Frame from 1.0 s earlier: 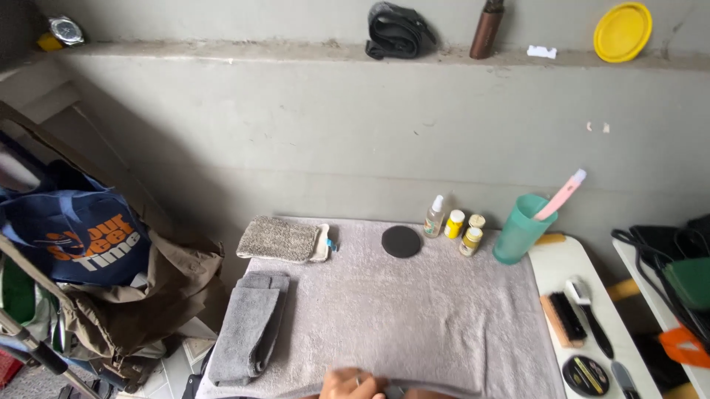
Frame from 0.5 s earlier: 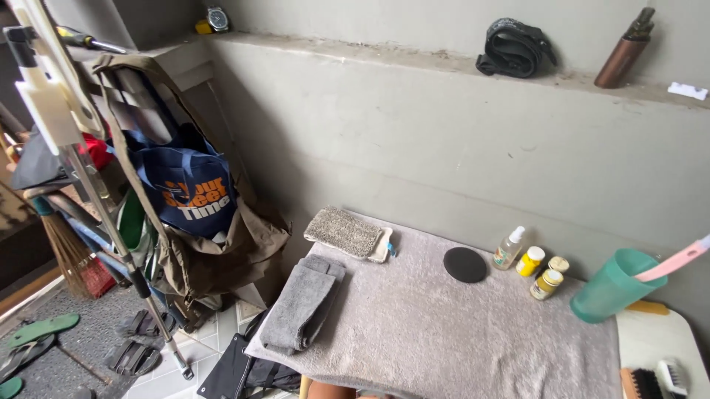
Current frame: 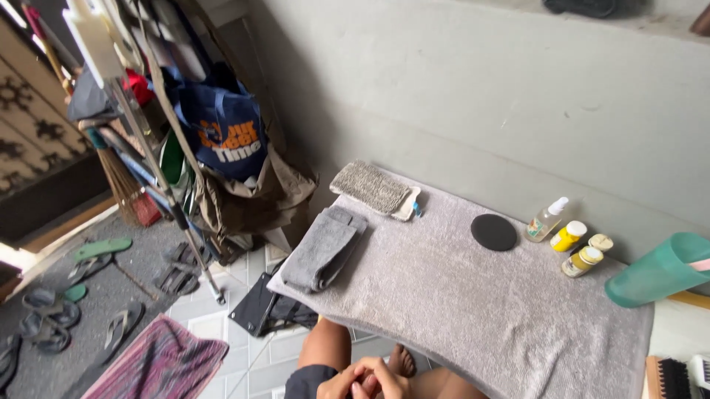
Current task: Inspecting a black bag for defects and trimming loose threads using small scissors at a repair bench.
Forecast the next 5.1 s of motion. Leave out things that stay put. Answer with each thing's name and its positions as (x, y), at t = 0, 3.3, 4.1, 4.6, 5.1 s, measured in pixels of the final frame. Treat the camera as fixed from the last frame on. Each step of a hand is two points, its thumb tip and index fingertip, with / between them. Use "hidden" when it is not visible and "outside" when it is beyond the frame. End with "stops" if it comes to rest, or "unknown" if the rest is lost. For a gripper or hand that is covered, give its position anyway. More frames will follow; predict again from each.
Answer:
black bag with red zipper: hidden hidden (241, 321) (349, 341) outside

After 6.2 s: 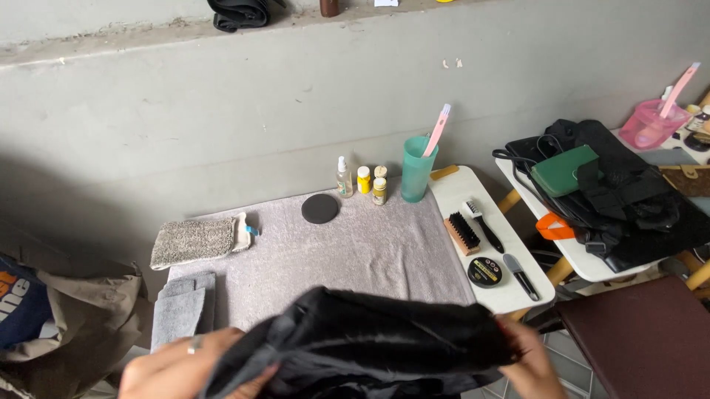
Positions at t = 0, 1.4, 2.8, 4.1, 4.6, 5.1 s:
black bag with red zipper: (361, 346) (321, 325) (496, 382) (327, 314) (314, 322) (324, 323)
left hand: (273, 356)/(257, 354) (229, 291)/(230, 288) (418, 378)/(412, 370) (281, 299)/(288, 323) (267, 290)/(285, 307) (236, 306)/(241, 292)
right hand: (486, 354)/(487, 319) (425, 251)/(418, 243) (619, 390)/(632, 354) (391, 265)/(429, 211) (398, 260)/(405, 231) (396, 274)/(391, 260)

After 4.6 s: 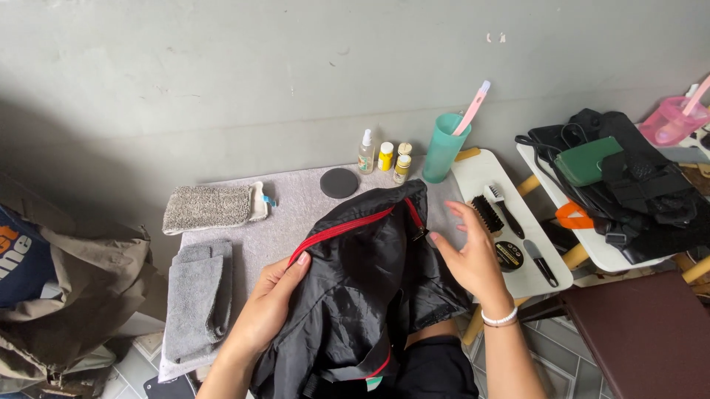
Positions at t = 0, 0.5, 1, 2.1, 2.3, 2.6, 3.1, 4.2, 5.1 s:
black bag with red zipper: (355, 294) (360, 295) (324, 300) (395, 326) (380, 339) (393, 321) (384, 339) (396, 300) (383, 291)
left hand: (307, 259)/(324, 276) (271, 274)/(274, 260) (405, 301)/(401, 273) (356, 306)/(360, 314) (351, 307)/(360, 307) (263, 332)/(274, 323) outside/(366, 359) (268, 310)/(267, 324) (244, 294)/(247, 316)
right hand: (434, 236)/(443, 206) (433, 249)/(428, 235) (407, 290)/(407, 267) (441, 286)/(440, 260) (386, 291)/(381, 289) (497, 225)/(491, 223) (449, 233)/(462, 225) (514, 154)/(521, 164) (494, 168)/(497, 168)

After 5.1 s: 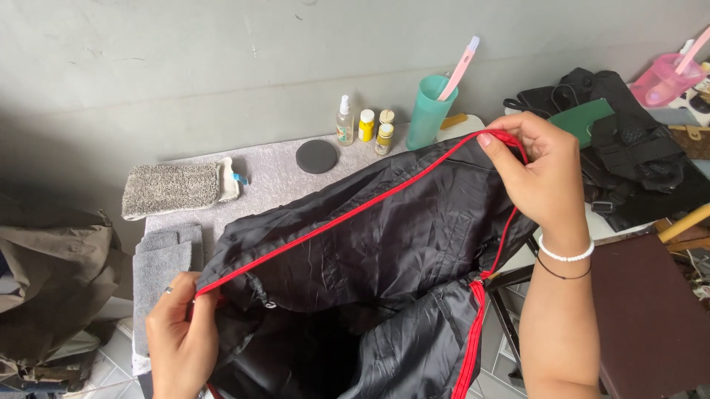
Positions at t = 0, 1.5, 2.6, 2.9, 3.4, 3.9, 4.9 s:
black bag with red zipper: (361, 277) (367, 308) (378, 273) (367, 280) (356, 301) (356, 310) (361, 305)
left hand: (209, 286)/(214, 309) (285, 297)/(298, 292) (308, 284)/(302, 270) (295, 274)/(292, 279) (276, 264)/(286, 253) (278, 274)/(290, 269) (300, 284)/(290, 273)
right hand: (481, 137)/(484, 137) (343, 201)/(344, 186) (324, 268)/(325, 272) (318, 284)/(320, 289) (363, 197)/(357, 205) (353, 206)/(346, 218) (345, 213)/(337, 211)

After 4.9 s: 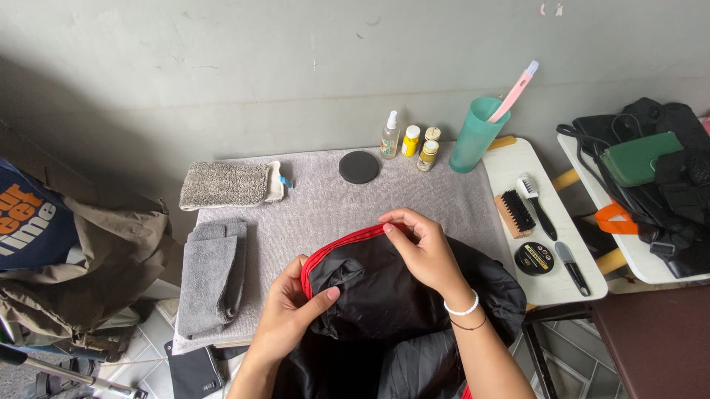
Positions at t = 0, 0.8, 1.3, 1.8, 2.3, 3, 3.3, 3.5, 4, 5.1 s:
black bag with red zipper: (394, 319) (409, 327) (402, 322) (398, 316) (390, 326) (394, 335) (399, 336) (394, 332) (398, 321) (409, 305)
left hand: (337, 289)/(328, 277) (361, 301)/(352, 293) (342, 281)/(347, 288) (324, 249)/(341, 231) (325, 253)/(326, 244) (343, 293)/(348, 285) (377, 328)/(355, 282) (369, 325)/(365, 280) (356, 301)/(350, 265) (353, 293)/(314, 257)
right hand: (386, 226)/(378, 223) (365, 288)/(362, 274) (406, 246)/(406, 231) (376, 286)/(382, 255) (379, 275)/(380, 261) (379, 257)/(376, 246) (373, 253)/(372, 244) (370, 249)/(371, 243) (369, 308)/(365, 299) (371, 288)/(367, 288)

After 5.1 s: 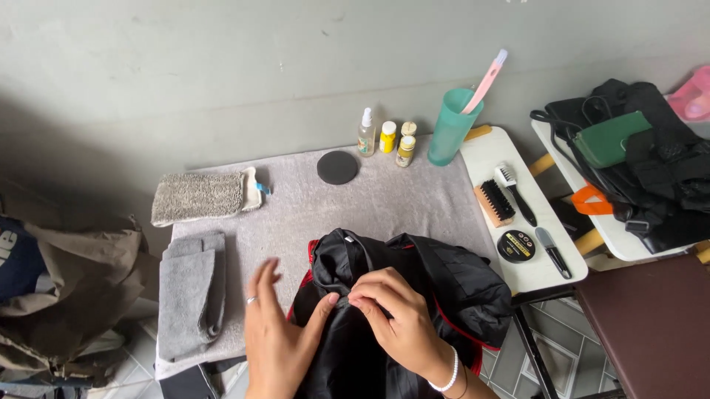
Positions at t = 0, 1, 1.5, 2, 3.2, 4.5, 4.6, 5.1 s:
black bag with red zipper: (394, 310) (387, 301) (367, 301) (362, 300) (366, 301) (375, 310) stops
small black thread snips: (557, 259) (559, 246) (445, 216) (438, 219) (460, 214) (352, 273) stops
translucent gray snips cap: (544, 237) (551, 231) (438, 206) (421, 208) (428, 211) stops
left hand: (338, 302)/(295, 268) (307, 249)/(306, 234) (297, 244)/(308, 236) (288, 245)/(299, 239) (295, 266)/(296, 256) (316, 277)/(326, 273) (317, 277)/(326, 274) (327, 280)/(331, 278)
right hand: (354, 296)/(350, 296) (555, 240)/(552, 232) (441, 214)/(438, 218) (428, 215)/(435, 220) (454, 227)/(467, 209) (329, 274)/(328, 274) (330, 273)/(331, 277) (333, 271)/(334, 278)

